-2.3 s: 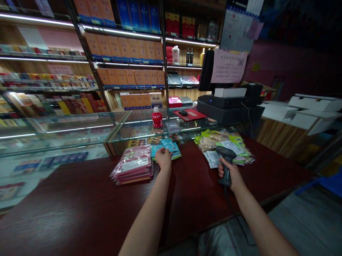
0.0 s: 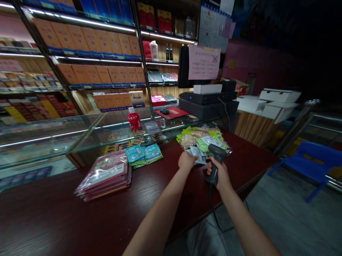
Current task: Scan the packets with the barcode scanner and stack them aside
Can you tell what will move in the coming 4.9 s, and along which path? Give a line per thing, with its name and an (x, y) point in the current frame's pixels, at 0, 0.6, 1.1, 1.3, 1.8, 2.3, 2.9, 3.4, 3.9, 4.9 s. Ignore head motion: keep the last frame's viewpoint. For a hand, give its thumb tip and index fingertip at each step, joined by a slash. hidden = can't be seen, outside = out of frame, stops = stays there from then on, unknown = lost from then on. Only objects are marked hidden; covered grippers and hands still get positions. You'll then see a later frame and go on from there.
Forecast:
black handheld barcode scanner: (215, 161) (212, 162) (204, 171) (204, 172) (205, 167) (209, 159) stops
white snack packet: (194, 153) (180, 151) (176, 152) (177, 153) (177, 152) (174, 151) (149, 150) stops
white snack packet: (201, 159) (201, 159) (201, 159) (201, 159) (201, 159) (201, 159) (201, 159) (201, 159) (201, 159) (181, 150)
left hand: (198, 157)/(192, 160) (176, 153)/(173, 152) (172, 154)/(171, 152) (172, 154)/(172, 152) (172, 154)/(170, 151) (173, 153)/(171, 150) (151, 155)/(149, 149) (159, 159)/(155, 151) (175, 158)/(175, 153) (180, 153)/(175, 154)
right hand: (211, 157)/(212, 159) (206, 159)/(208, 160) (197, 176)/(198, 172) (197, 179)/(199, 175) (198, 167)/(198, 165) (205, 156)/(204, 156) stops

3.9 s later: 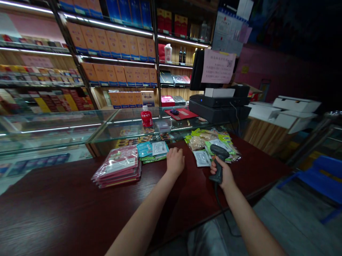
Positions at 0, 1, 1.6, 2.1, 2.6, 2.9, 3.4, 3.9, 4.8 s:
black handheld barcode scanner: (219, 161) (219, 161) (212, 167) (213, 171) (215, 167) (218, 161) stops
white snack packet: (202, 158) (191, 149) (182, 146) (183, 146) (183, 147) (183, 147) (176, 145) (163, 146) (144, 149)
left hand: (183, 156)/(183, 152) (189, 152)/(184, 153) (182, 151)/(178, 153) (181, 152)/(179, 154) (181, 152)/(179, 152) (181, 152)/(178, 152) (174, 149)/(172, 151) unknown
right hand: (215, 157)/(214, 159) (216, 156)/(214, 158) (204, 168)/(204, 166) (205, 170)/(206, 171) (208, 165)/(208, 165) (215, 158)/(212, 159) stops

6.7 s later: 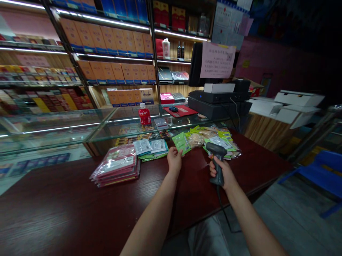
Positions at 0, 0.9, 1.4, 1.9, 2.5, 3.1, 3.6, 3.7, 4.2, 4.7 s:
black handheld barcode scanner: (217, 161) (214, 164) (214, 162) (215, 163) (215, 163) (225, 164) (240, 165) stops
green snack packet: (181, 144) (179, 144) (181, 145) (157, 146) stops
white snack packet: (220, 142) (220, 142) (220, 142) (220, 142) (220, 142) (220, 142) (220, 142) (220, 142) (218, 141) (207, 145)
left hand: (184, 150)/(179, 151) (180, 151)/(177, 151) (180, 149)/(178, 150) (153, 146)/(153, 145) (167, 154)/(163, 146) (188, 152)/(185, 145) (214, 144)/(210, 142) (218, 141)/(210, 140) (217, 145)/(207, 142) (203, 147)/(198, 147)
right hand: (214, 157)/(211, 158) (207, 163)/(207, 163) (211, 158)/(209, 160) (211, 159)/(209, 160) (211, 159)/(209, 160) (219, 161)/(219, 162) (235, 160)/(234, 162) stops

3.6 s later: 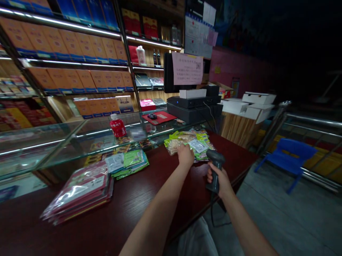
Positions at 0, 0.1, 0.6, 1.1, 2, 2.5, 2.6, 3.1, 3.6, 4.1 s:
black handheld barcode scanner: (215, 168) (216, 167) (216, 167) (216, 168) (195, 179) (196, 178) (196, 176) (194, 167) stops
white snack packet: (197, 146) (197, 146) (196, 146) (186, 152) (167, 160) (167, 160) (168, 161) (167, 161) (128, 161) (128, 161)
left hand: (192, 150)/(189, 148) (196, 147)/(189, 146) (195, 150)/(187, 148) (182, 154)/(178, 155) (161, 162)/(161, 160) (161, 162)/(161, 160) (161, 161)/(161, 161) (161, 161)/(160, 162) (124, 164)/(123, 162) (134, 168)/(133, 160)
right hand: (209, 164)/(211, 165) (210, 163)/(211, 164) (211, 164)/(212, 163) (211, 165)/(212, 165) (188, 184)/(191, 181) (188, 182)/(192, 181) (188, 179)/(191, 178) (190, 164)/(189, 165) (190, 166)/(189, 167) (190, 167)/(190, 167)

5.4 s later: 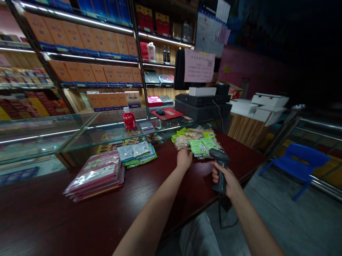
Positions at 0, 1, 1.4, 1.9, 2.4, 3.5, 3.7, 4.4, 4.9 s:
black handheld barcode scanner: (220, 167) (206, 171) (200, 175) (201, 167) (200, 159) (200, 161) (200, 161) (201, 160) (216, 164)
green snack packet: (198, 147) (179, 146) (174, 146) (174, 146) (172, 147) (125, 153) stops
left hand: (192, 153)/(192, 152) (176, 152)/(176, 151) (174, 152)/(173, 151) (173, 152)/(172, 152) (170, 152)/(170, 152) (137, 156)/(130, 149) (145, 158)/(139, 151) (151, 157)/(142, 149) (192, 156)/(190, 153)
right hand: (214, 164)/(214, 164) (198, 168)/(200, 168) (191, 173)/(194, 173) (193, 165)/(196, 166) (196, 156)/(196, 158) (195, 158)/(195, 159) (196, 158)/(195, 159) (196, 158)/(197, 159) (211, 160)/(211, 161)

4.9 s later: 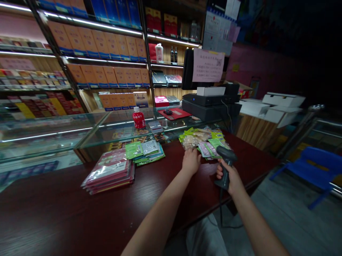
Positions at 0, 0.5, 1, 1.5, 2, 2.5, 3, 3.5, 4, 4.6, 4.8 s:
black handheld barcode scanner: (225, 164) (226, 165) (223, 165) (204, 171) (207, 169) (208, 164) (209, 164) (209, 165) (209, 165) (210, 165) (213, 166)
white snack packet: (204, 149) (203, 147) (184, 148) (178, 147) (178, 147) (179, 147) (159, 146) (149, 148) stops
left hand: (200, 155)/(197, 152) (201, 153)/(202, 154) (180, 154)/(177, 155) (174, 153)/(172, 155) (174, 154)/(172, 155) (174, 153)/(173, 155) (156, 152)/(154, 154) (145, 152)/(145, 151) (154, 155)/(157, 148) (159, 155)/(162, 146) (173, 160)/(177, 151)
right hand: (220, 160)/(220, 161) (222, 160)/(221, 161) (216, 162)/(216, 163) (196, 175)/(200, 171) (197, 171)/(202, 170) (202, 161)/(202, 162) (206, 160)/(205, 163) (205, 161)/(205, 163) (205, 161)/(204, 163) (206, 160)/(205, 163) (208, 162)/(208, 163)

